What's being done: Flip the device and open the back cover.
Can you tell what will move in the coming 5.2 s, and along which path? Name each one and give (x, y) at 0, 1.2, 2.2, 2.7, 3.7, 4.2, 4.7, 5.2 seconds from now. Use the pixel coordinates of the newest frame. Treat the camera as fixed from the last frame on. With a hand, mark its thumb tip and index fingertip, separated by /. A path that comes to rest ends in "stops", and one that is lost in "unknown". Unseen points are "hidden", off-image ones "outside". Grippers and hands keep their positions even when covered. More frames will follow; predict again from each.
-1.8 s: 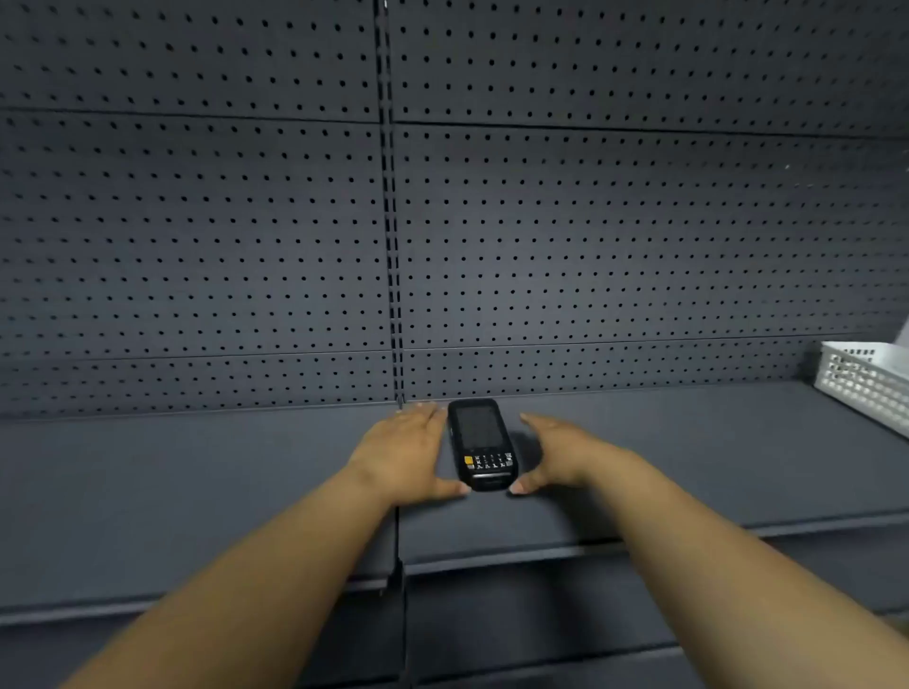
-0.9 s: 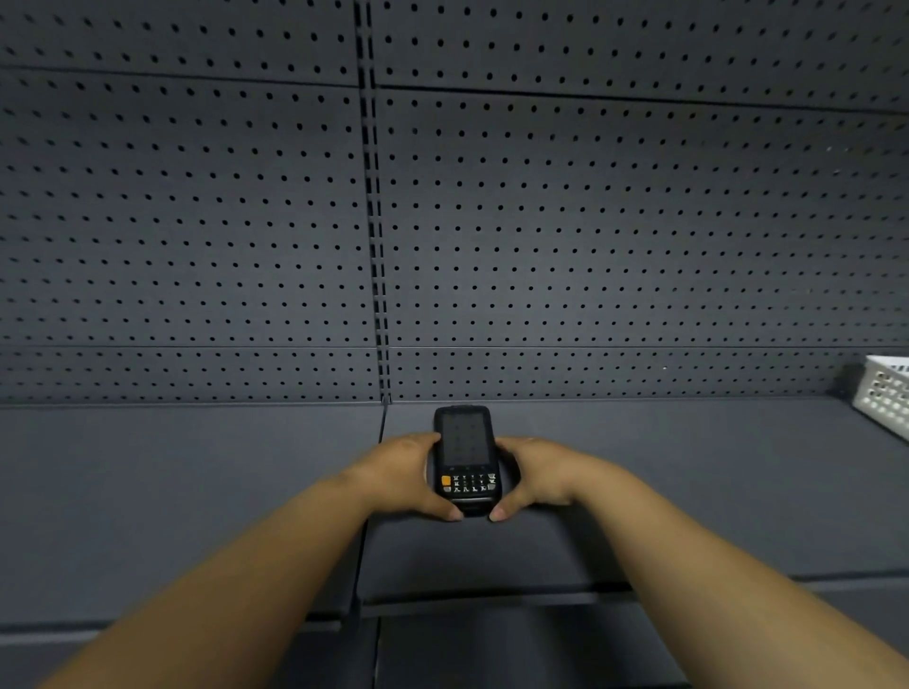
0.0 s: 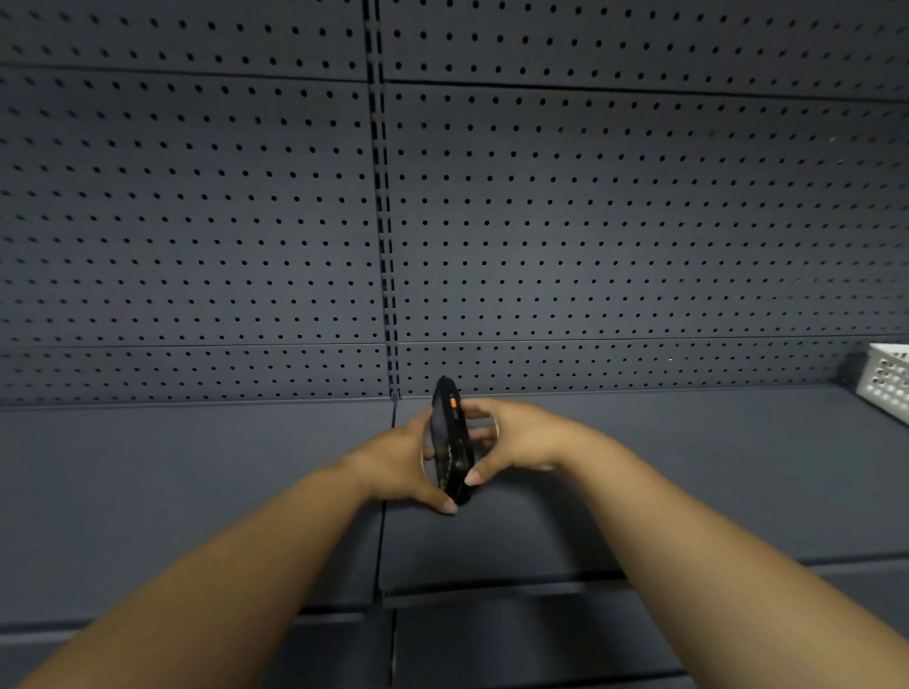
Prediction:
black handheld scanner device: (450, 440) (457, 449) (465, 449) stops
left hand: (455, 508)/(442, 406) (453, 500)/(447, 425) (459, 498)/(451, 433) (458, 501)/(446, 434) (437, 415)/(440, 410) (435, 419)/(432, 415) (438, 410)/(429, 414) (445, 434)/(443, 401)
right hand: (479, 483)/(450, 419) (479, 495)/(469, 436) (487, 420)/(484, 416) (484, 411)/(486, 416) (473, 427)/(475, 420) (486, 500)/(479, 411) (485, 503)/(471, 417) (465, 431)/(464, 408)

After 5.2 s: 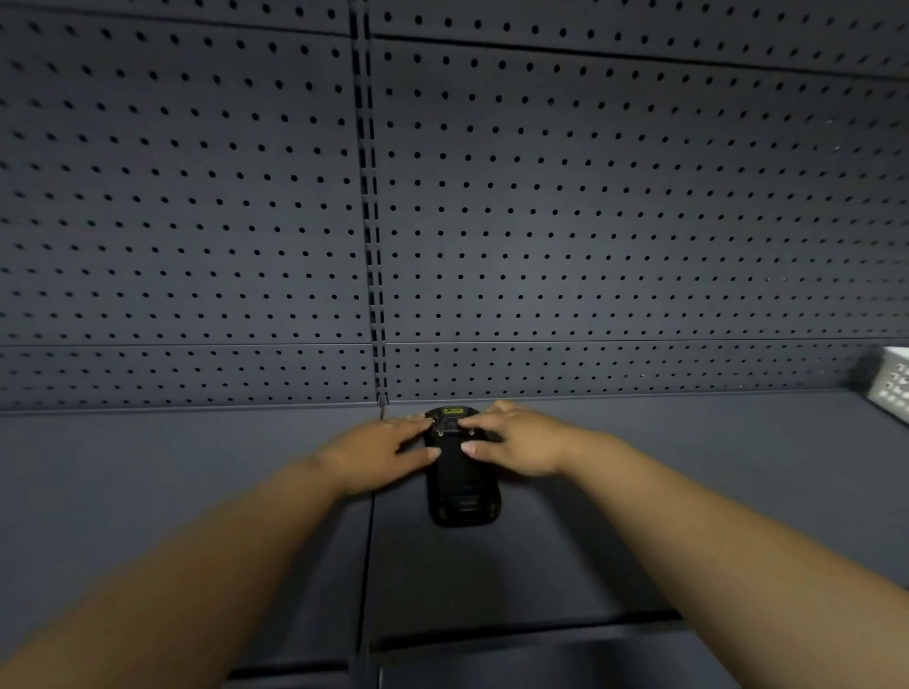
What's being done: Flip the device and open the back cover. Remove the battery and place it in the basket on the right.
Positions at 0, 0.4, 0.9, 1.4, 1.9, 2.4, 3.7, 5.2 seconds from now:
left hand: (439, 448)/(435, 409) (447, 522)/(433, 415) (448, 525)/(438, 414) (448, 527)/(447, 426) (449, 528)/(446, 430) (450, 526)/(453, 429) (451, 532)/(454, 414) (457, 523)/(443, 441)
right hand: (461, 446)/(459, 417) (454, 431)/(451, 426) (451, 424)/(457, 422) (458, 420)/(463, 429) (480, 425)/(484, 452) (479, 429)/(477, 440) (454, 427)/(456, 420) (460, 489)/(461, 439)

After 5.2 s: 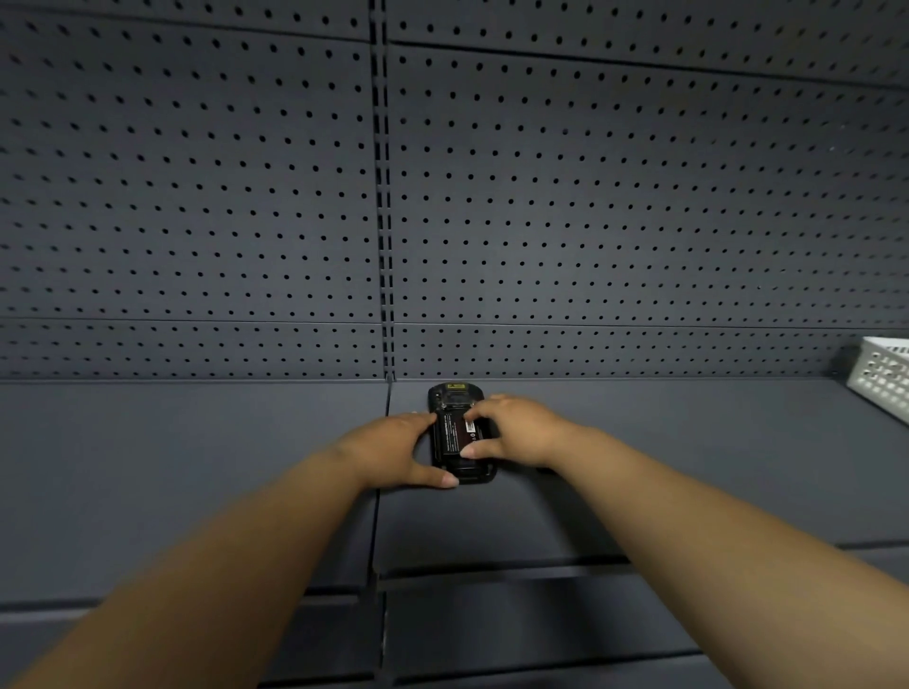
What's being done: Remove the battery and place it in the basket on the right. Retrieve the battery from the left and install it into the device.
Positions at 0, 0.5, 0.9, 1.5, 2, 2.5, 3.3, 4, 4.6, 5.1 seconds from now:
black battery with red label: (459, 432) (460, 427) (459, 412) (539, 372) (696, 368) (817, 382) outside outside outside hidden
left hand: (458, 480)/(446, 412) (457, 480)/(445, 414) (457, 480)/(442, 411) (451, 401)/(435, 381) (612, 385)/(577, 368) (750, 402)/(700, 379) (892, 399)/(835, 376) outside outside (896, 406)/(837, 379)
right hand: (461, 451)/(462, 410) (464, 412)/(466, 410) (435, 419)/(470, 399) (531, 366)/(551, 371) (687, 366)/(704, 344) (811, 380)/(813, 352) outside outside outside outside

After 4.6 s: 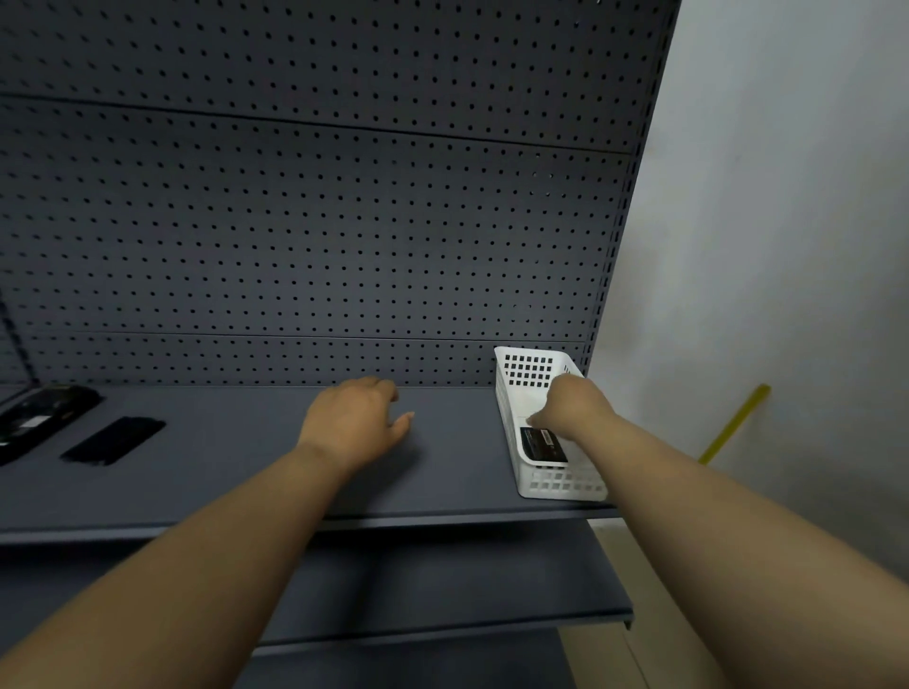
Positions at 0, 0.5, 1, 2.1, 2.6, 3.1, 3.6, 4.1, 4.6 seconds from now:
left hand: (412, 406)/(394, 388) (329, 389)/(315, 370) (154, 388)/(155, 364) outside outside outside outside outside outside
right hand: (532, 420)/(550, 415) (421, 379)/(442, 373) (237, 386)/(270, 371) (39, 397)/(87, 360) outside outside outside outside outside

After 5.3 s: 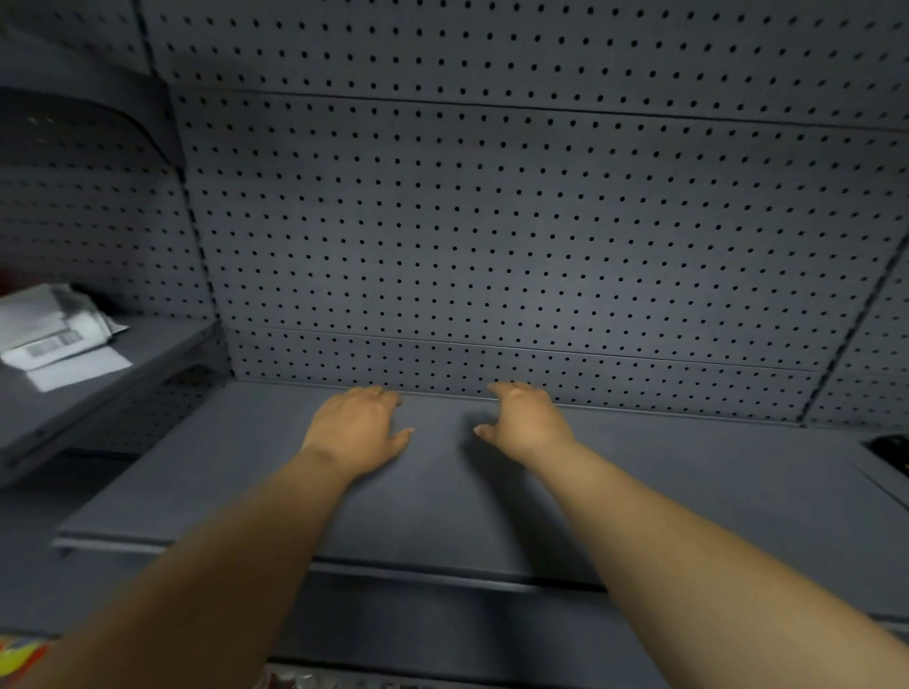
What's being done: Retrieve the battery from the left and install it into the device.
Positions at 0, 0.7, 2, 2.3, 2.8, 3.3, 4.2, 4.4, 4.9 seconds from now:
black battery with red label: (358, 425) (361, 423) (509, 417) (628, 443) (714, 466) (738, 438) outside outside outside
left hand: (411, 424)/(399, 391) (293, 412)/(293, 386) (436, 425)/(428, 398) (559, 463)/(537, 429) (645, 495)/(613, 456) (658, 447)/(630, 415) outside/(880, 442) outside/(902, 447) outside/(878, 433)
right hand: (477, 424)/(492, 383) (329, 433)/(371, 416) (497, 433)/(526, 427) (629, 465)/(655, 456) (723, 490)/(749, 482) (746, 458)/(770, 451) outside outside outside

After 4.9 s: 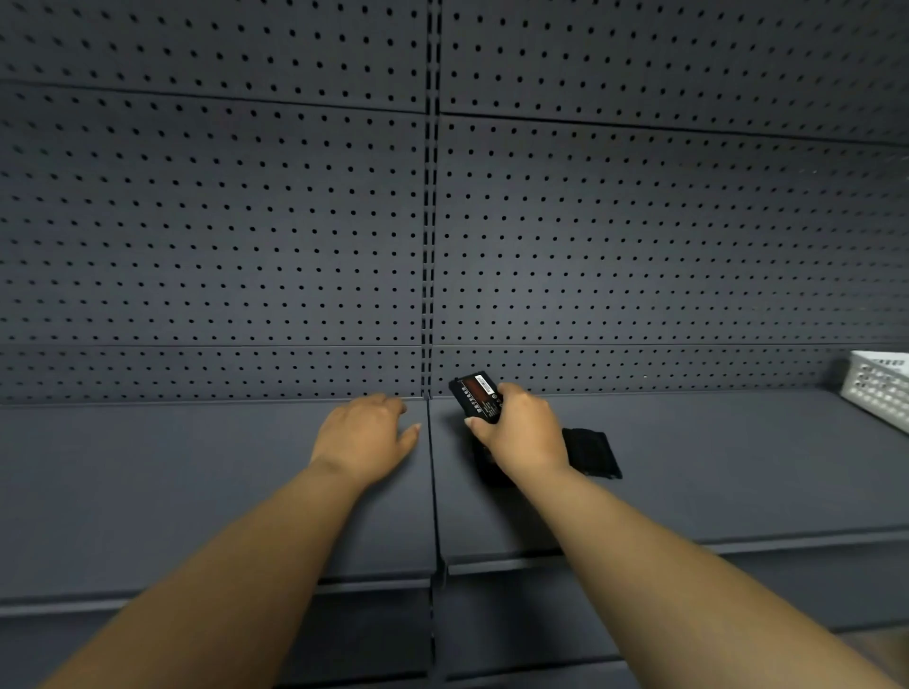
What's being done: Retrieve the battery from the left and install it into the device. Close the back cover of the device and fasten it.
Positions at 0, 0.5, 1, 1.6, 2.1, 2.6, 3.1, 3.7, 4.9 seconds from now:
black battery with red label: (477, 398) (521, 400) (560, 401) (531, 405) (514, 439) (504, 438) stops
left hand: (418, 419)/(402, 400) (476, 404)/(458, 415) (556, 406)/(559, 417) (525, 414)/(533, 404) (501, 426)/(505, 435) (496, 439)/(493, 434) (489, 449)/(483, 433) (488, 459)/(491, 459) (495, 428)/(483, 420)
right hand: (469, 414)/(493, 396) (517, 419)/(534, 395) (558, 433)/(576, 374) (545, 426)/(537, 406) (526, 427)/(531, 433) (518, 441)/(518, 427) (516, 442)/(517, 424) (516, 452)/(517, 448) (578, 471)/(587, 435)

